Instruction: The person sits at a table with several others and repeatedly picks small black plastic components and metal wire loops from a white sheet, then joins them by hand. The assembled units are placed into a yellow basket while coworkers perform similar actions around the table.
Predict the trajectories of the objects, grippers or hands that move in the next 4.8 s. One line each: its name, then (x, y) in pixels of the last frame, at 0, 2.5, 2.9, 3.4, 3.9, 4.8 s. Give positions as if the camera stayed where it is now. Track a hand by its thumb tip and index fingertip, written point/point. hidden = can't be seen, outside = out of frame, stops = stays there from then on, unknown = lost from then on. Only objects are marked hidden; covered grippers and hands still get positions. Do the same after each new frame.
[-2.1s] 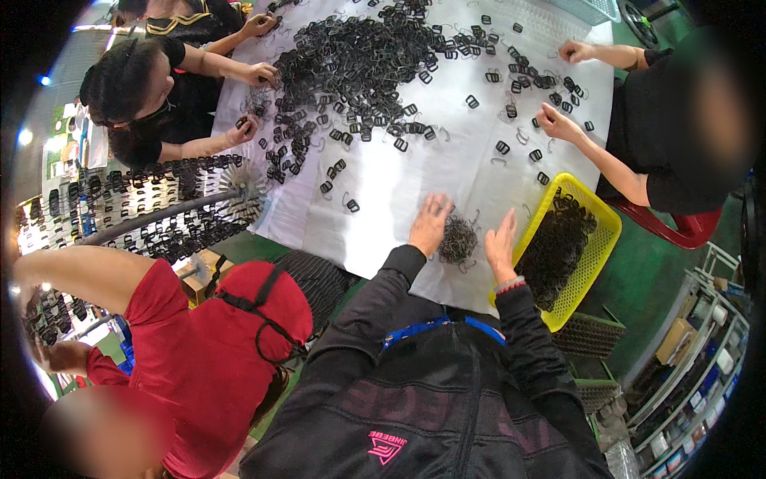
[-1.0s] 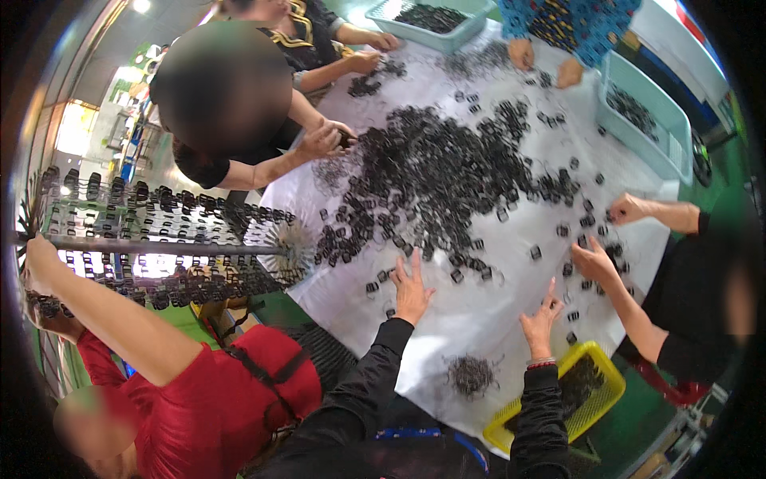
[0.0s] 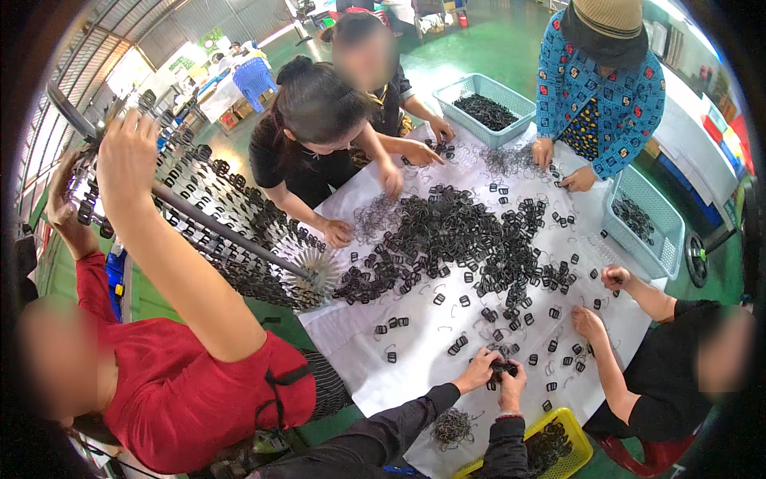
left hand: (491, 367)/(501, 358) (458, 366)/(458, 372) (467, 391)/(465, 381) (460, 359)/(464, 362) (461, 362)/(456, 355) (473, 384)/(467, 387)
right hand: (501, 372)/(509, 360) (486, 386)/(494, 384) (496, 394)/(498, 398) (498, 397)/(501, 403) (503, 398)/(507, 404) (510, 381)/(514, 380)

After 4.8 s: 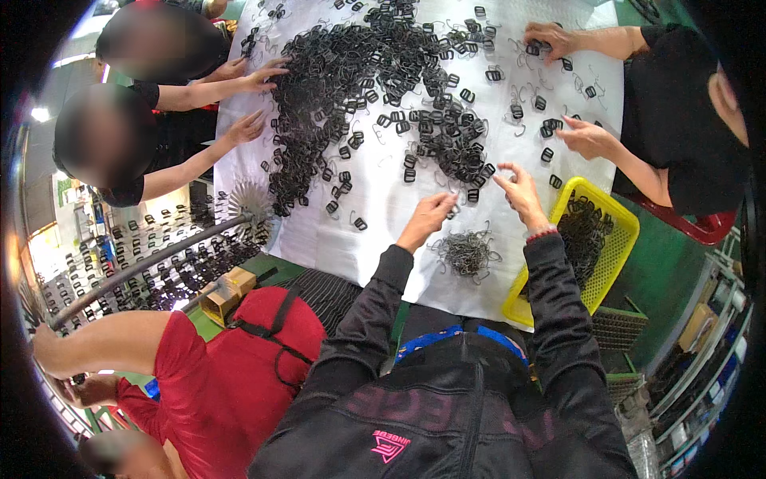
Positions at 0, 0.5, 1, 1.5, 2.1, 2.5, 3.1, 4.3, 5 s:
handful of black plastic buckles: hidden (498, 187) (520, 212) (477, 195) (500, 230) (501, 254) (554, 296) hidden hidden
stack of black plastic buckles: hidden hidden hidden hidden hidden hidden hidden (464, 177) (475, 190)
small bunch of black plastic buckles: hidden hidden hidden hidden hidden hidden hidden (440, 172) (409, 176)
left hand: (455, 201)/(452, 207) (474, 205)/(471, 190) (413, 182)/(422, 186) (427, 181)/(414, 178) (412, 157)/(404, 151) (423, 171)/(420, 185) (544, 331)/(554, 322) (447, 178)/(448, 158) (415, 183)/(411, 156)
right hand: (496, 175)/(500, 170) (497, 188)/(501, 194) (509, 190)/(506, 198) (469, 197)/(478, 190) (492, 210)/(482, 221) (520, 225)/(488, 218) (559, 268)/(550, 265) (460, 185)/(463, 165) (482, 177)/(473, 174)

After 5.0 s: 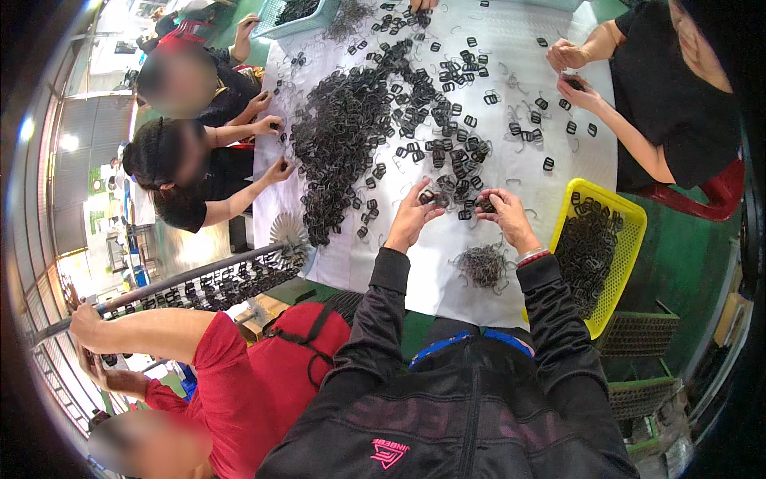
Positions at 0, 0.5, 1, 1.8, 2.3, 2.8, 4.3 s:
stack of black plastic buckles: (486, 205) (493, 201) (507, 209) hidden hidden hidden hidden
small bunch of black plastic buckles: (426, 198) (435, 209) (442, 219) (440, 223) (438, 226) (398, 179) hidden
left hand: (432, 204)/(427, 181) (449, 214)/(448, 201) (449, 225)/(444, 214) (439, 226)/(431, 218) (441, 231)/(437, 232) (396, 179)/(392, 183) (429, 198)/(428, 200)
right hand: (490, 192)/(483, 191) (500, 188)/(491, 184) (505, 200)/(501, 200) (486, 207)/(489, 196) (499, 200)/(496, 197) (485, 224)/(490, 211) (485, 204)/(492, 209)

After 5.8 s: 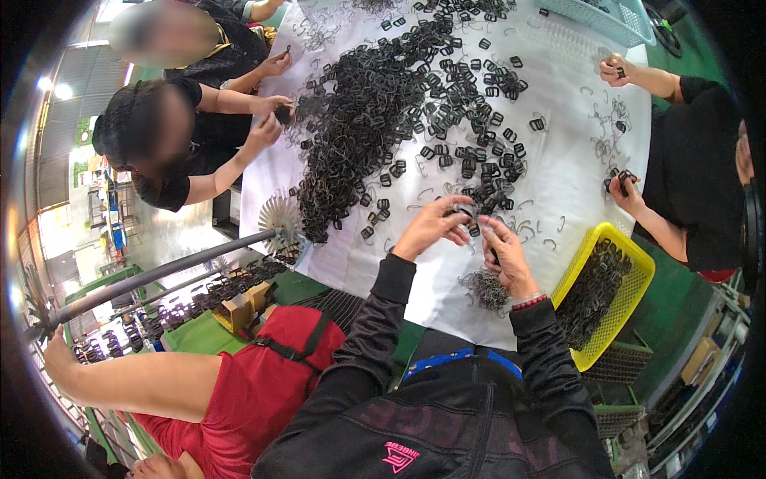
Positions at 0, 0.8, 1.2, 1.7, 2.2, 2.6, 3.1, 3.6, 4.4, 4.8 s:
stack of black plastic buckles: (492, 254) (511, 238) (514, 246) (515, 245) (515, 239) (520, 238) (532, 233) hidden hidden hidden
left hand: (465, 216)/(471, 204) (490, 236)/(489, 241) (497, 229)/(493, 236) (501, 231)/(493, 236) (509, 246)/(502, 248) (503, 241)/(494, 232) (474, 240)/(469, 230) (450, 207)/(436, 199) (422, 199)/(428, 212) (469, 194)/(464, 191)
right hand: (485, 230)/(478, 224) (510, 228)/(506, 225) (514, 231)/(511, 226) (523, 228)/(518, 231) (521, 225)/(514, 225) (511, 234)/(508, 225) (530, 226)/(526, 221) (495, 248)/(501, 250) (487, 230)/(488, 222) (470, 254)/(473, 244)

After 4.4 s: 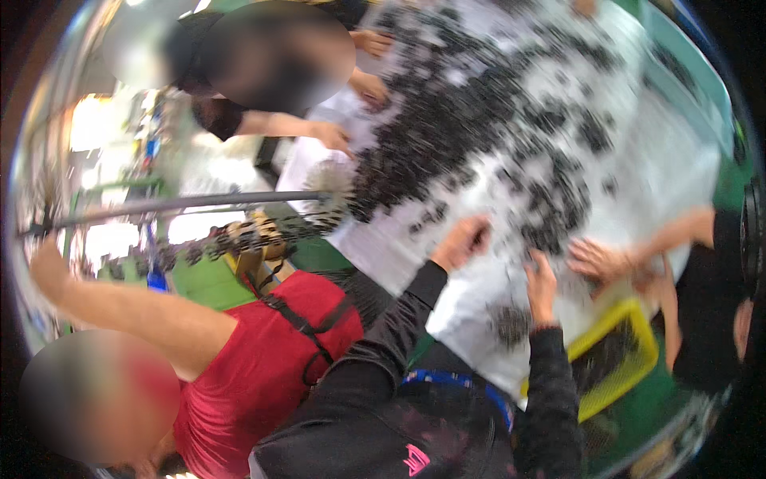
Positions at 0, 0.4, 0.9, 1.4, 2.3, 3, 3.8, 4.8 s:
left hand: (483, 218)/(484, 232) (527, 228)/(522, 224) (516, 231)/(507, 229) (511, 224)/(508, 230) (519, 253)/(522, 240) (517, 253)/(531, 242) (522, 257)/(523, 242) (519, 252)/(518, 244)
right hand: (528, 268)/(532, 260) (507, 286)/(513, 277) (540, 259)/(558, 248) (538, 261)/(546, 265) (543, 270)/(546, 277) (538, 267)/(544, 274) (574, 294)/(560, 309) (560, 279)/(550, 286)

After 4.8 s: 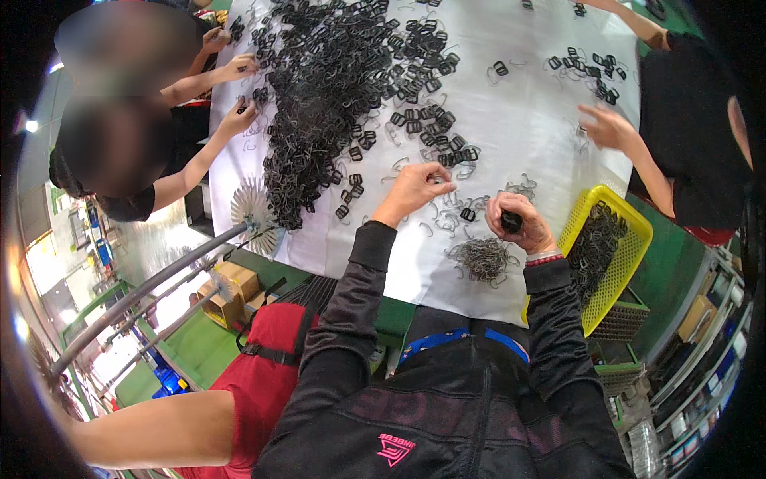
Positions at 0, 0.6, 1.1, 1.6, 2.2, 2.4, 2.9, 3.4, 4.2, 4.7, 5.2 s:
stack of black plastic buckles: (511, 220) (509, 232) (506, 242) (521, 304) (569, 324) (585, 331) (582, 297) hidden hidden hidden hidden
left hand: (449, 187)/(445, 180) (407, 199)/(418, 209) (446, 165)/(435, 154) (424, 193)/(409, 190) (415, 218)/(395, 220) (406, 222)/(395, 225) (554, 307)/(547, 295) (565, 300)/(568, 280) (459, 169)/(455, 157) (470, 159)/(469, 152) (476, 198)/(474, 201)
right hand: (502, 197)/(495, 209) (473, 219)/(466, 207) (496, 249)/(492, 242) (517, 280)/(510, 296) (586, 300)/(570, 316) (601, 310)/(588, 322) (594, 284)/(588, 282) (602, 288)/(602, 273) (539, 290)/(543, 274) (536, 288)/(538, 273) (500, 223)/(494, 213)

